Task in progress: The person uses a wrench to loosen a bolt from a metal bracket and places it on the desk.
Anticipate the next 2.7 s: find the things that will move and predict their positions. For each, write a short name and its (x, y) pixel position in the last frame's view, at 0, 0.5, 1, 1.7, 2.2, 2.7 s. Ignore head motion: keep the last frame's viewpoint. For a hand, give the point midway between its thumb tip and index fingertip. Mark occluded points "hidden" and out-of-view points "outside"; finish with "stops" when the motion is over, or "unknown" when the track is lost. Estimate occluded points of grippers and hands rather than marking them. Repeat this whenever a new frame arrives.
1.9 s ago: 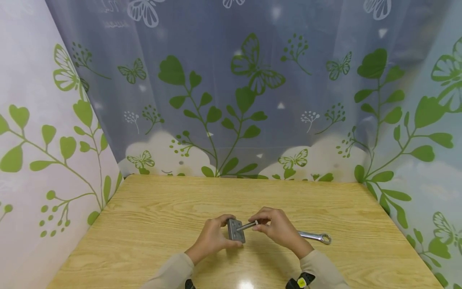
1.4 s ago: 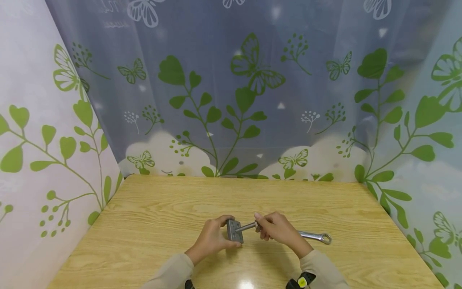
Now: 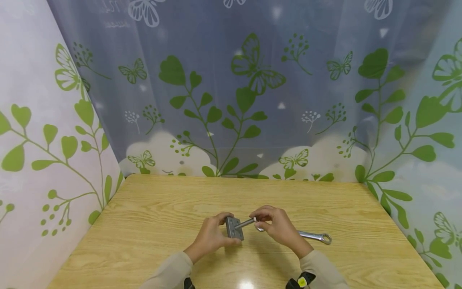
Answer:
square gray metal bracket: (235, 229) (234, 230) (234, 231) (224, 231) (219, 231) (220, 234)
left hand: (237, 224) (237, 224) (236, 226) (227, 225) (220, 226) (220, 230)
right hand: (250, 216) (253, 221) (250, 220) (253, 222) (253, 229) (254, 233)

